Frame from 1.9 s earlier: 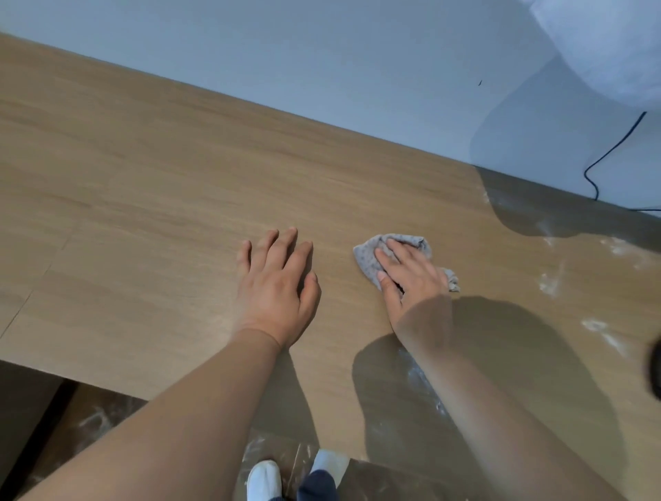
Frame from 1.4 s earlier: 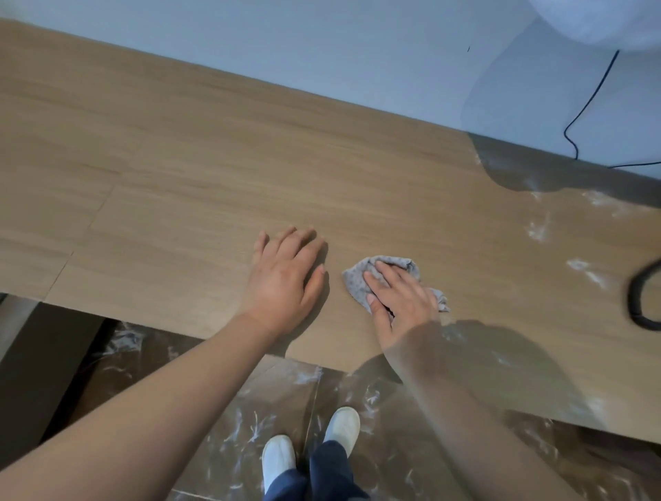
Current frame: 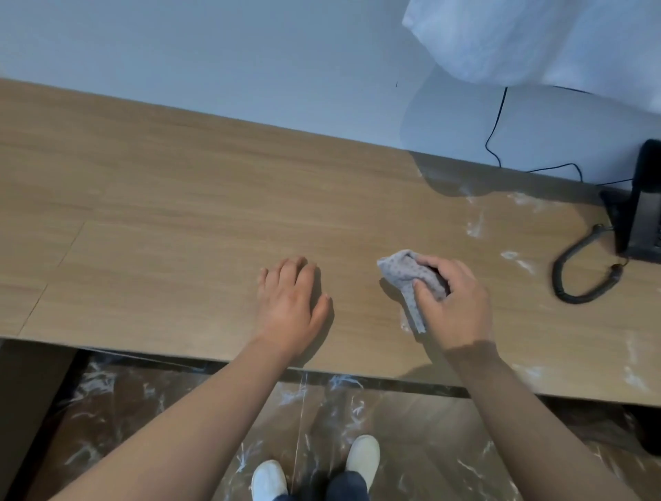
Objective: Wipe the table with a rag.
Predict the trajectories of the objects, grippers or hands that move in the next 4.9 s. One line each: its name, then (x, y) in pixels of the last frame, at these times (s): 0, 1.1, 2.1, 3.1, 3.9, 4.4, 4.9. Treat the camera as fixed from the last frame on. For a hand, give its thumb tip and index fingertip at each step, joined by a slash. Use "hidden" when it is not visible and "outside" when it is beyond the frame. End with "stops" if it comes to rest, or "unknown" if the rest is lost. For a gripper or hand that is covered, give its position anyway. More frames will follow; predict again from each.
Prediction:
gray patterned rag: (409, 278) (402, 153) (400, 216) (392, 373) (465, 283) (459, 198) (439, 160)
left hand: (326, 293)/(310, 271) (331, 273)/(317, 254) (333, 272)/(317, 255) (346, 273)/(322, 247) (382, 270)/(364, 247) (379, 266)/(360, 250) (378, 265)/(360, 250)
right hand: (420, 281)/(415, 259) (417, 152)/(408, 142) (401, 226)/(395, 209) (399, 386)/(389, 365) (475, 286)/(471, 269) (469, 197)/(465, 188) (450, 163)/(444, 149)

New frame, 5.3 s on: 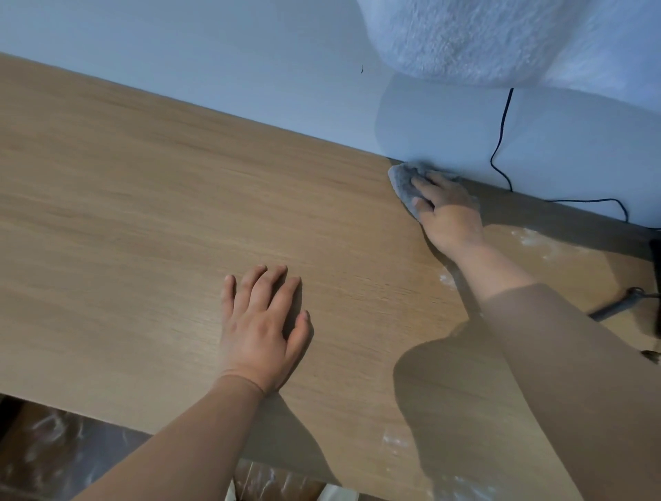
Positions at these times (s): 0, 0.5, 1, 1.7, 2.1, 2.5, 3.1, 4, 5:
gray patterned rag: (415, 183) (396, 272) (373, 366) (346, 474) outside (446, 491) (477, 280) (452, 189) (426, 341)
left hand: (303, 310)/(292, 283) (304, 311)/(292, 283) (305, 311)/(294, 281) (305, 310)/(294, 279) (309, 314)/(296, 282) (348, 346)/(342, 319) (368, 314)/(351, 288) stops
right hand: (416, 196)/(414, 177) (395, 291)/(387, 268) (371, 389)/(362, 362) (363, 485)/(350, 471) outside (462, 494)/(460, 488) (494, 285)/(488, 270) (460, 192)/(456, 188) (431, 345)/(426, 334)

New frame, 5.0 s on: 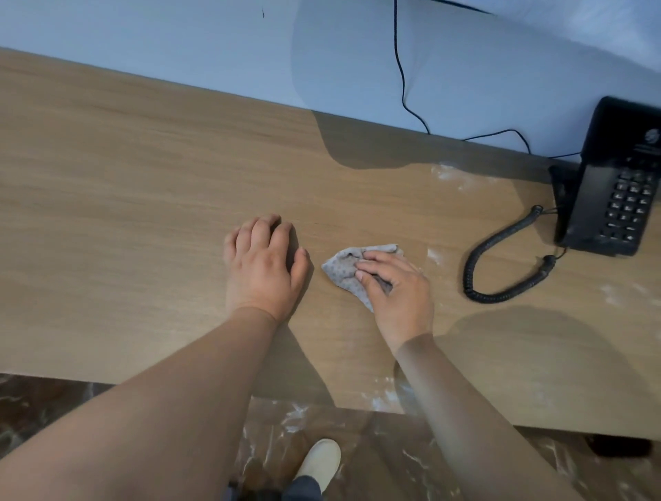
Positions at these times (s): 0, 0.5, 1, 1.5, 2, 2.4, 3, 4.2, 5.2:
gray patterned rag: (355, 269) (339, 356) (362, 445) (471, 417) (461, 373) (479, 293) (470, 173) (427, 178) (414, 336)
left hand: (299, 248)/(284, 230) (302, 252)/(284, 233) (297, 325)/(284, 290) (310, 385)/(304, 319) (295, 362)/(289, 309) (312, 334)/(301, 290) (385, 286)/(338, 240) (383, 299)/(336, 242) (333, 392)/(313, 340)
right hand: (360, 271)/(355, 262) (347, 362)/(341, 354) (378, 423)/(367, 435) (497, 405)/(491, 378) (492, 368)/(487, 337) (506, 284)/(500, 259) (494, 165)/(478, 155) (434, 185)/(429, 166) (425, 350)/(419, 317)

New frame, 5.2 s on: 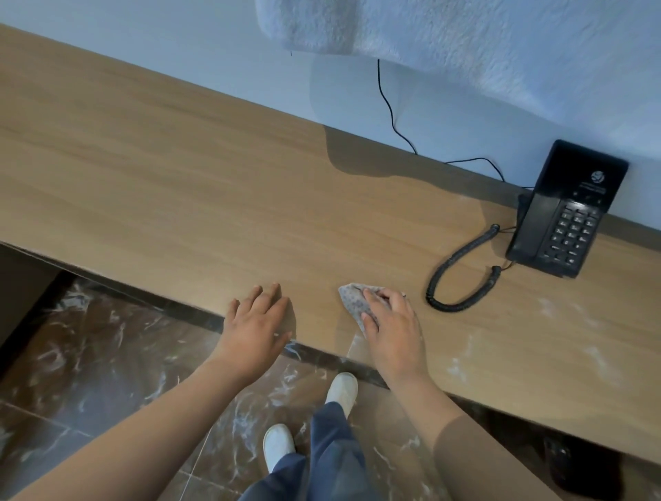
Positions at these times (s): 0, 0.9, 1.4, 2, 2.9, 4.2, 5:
gray patterned rag: (362, 302) (347, 386) (393, 343) (462, 233) (446, 175) (403, 304) (377, 397)
black coiled telephone cord: (463, 273) (463, 273) (463, 273) (463, 273) (463, 273) (485, 293) (485, 289)
left hand: (290, 327)/(285, 290) (284, 332)/(282, 291) (290, 326)/(284, 297) (370, 279)/(358, 259) (366, 263)/(355, 242) (370, 272)/(355, 251) (337, 340)/(329, 307)
right hand: (367, 312)/(369, 289) (362, 380)/(349, 363) (407, 342)/(396, 323) (476, 232)/(466, 216) (459, 179)/(454, 168) (412, 314)/(406, 295) (388, 398)/(378, 382)

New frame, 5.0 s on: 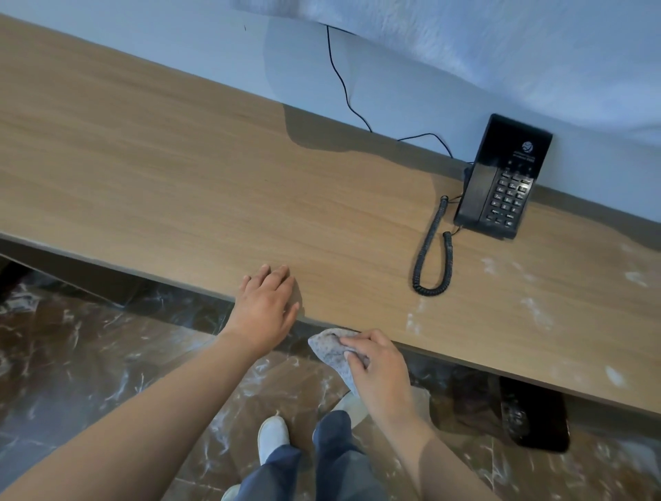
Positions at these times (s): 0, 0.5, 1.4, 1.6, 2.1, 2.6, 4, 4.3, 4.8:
gray patterned rag: (337, 350) (382, 288) (433, 162) (431, 150) (429, 158) (431, 165) (400, 248) (398, 275) (386, 323)
black coiled telephone cord: (434, 251) (434, 251) (434, 251) (434, 251) (434, 251) (434, 251) (450, 252) (453, 257) (453, 257)
left hand: (297, 301)/(290, 273) (309, 284)/(303, 266) (354, 212)/(343, 202) (353, 211)/(341, 200) (350, 211)/(340, 199) (351, 210)/(341, 199) (354, 213)/(341, 203) (356, 245)/(353, 233) (357, 314)/(358, 295)
right hand: (347, 350)/(337, 337) (394, 291)/(388, 270) (447, 163)/(436, 152) (448, 153)/(436, 140) (425, 165)/(438, 151) (423, 175)/(434, 164) (392, 267)/(407, 245) (390, 300)/(405, 277) (390, 343)/(394, 318)

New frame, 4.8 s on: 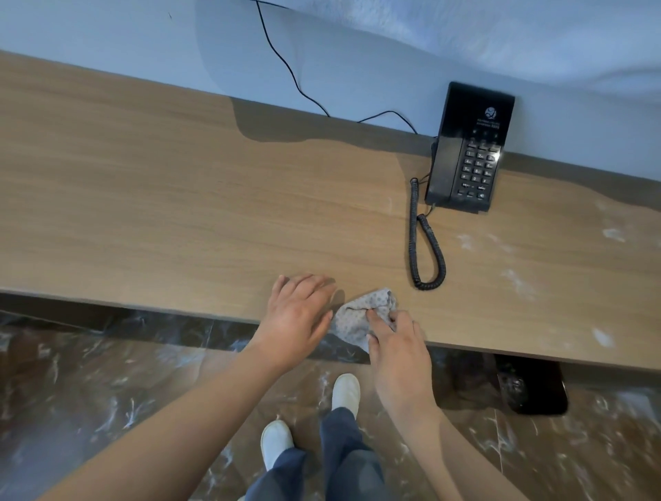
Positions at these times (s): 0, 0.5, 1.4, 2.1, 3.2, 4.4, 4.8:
gray patterned rag: (364, 316) (380, 282) (380, 212) (363, 337) (449, 224) (497, 290) (491, 268)
black coiled telephone cord: (426, 241) (426, 241) (426, 241) (426, 241) (426, 241) (427, 237) (407, 222)
left hand: (329, 312)/(330, 292) (320, 294)/(305, 255) (334, 286)/(306, 246) (326, 293)/(304, 252) (380, 282)/(375, 270) (421, 284)/(416, 270) (381, 248)/(371, 246)
right hand: (369, 337)/(371, 310) (394, 287)/(400, 266) (387, 216)/(384, 202) (374, 341)/(363, 325) (465, 219)/(451, 209) (510, 287)/(500, 274) (504, 264)/(493, 253)

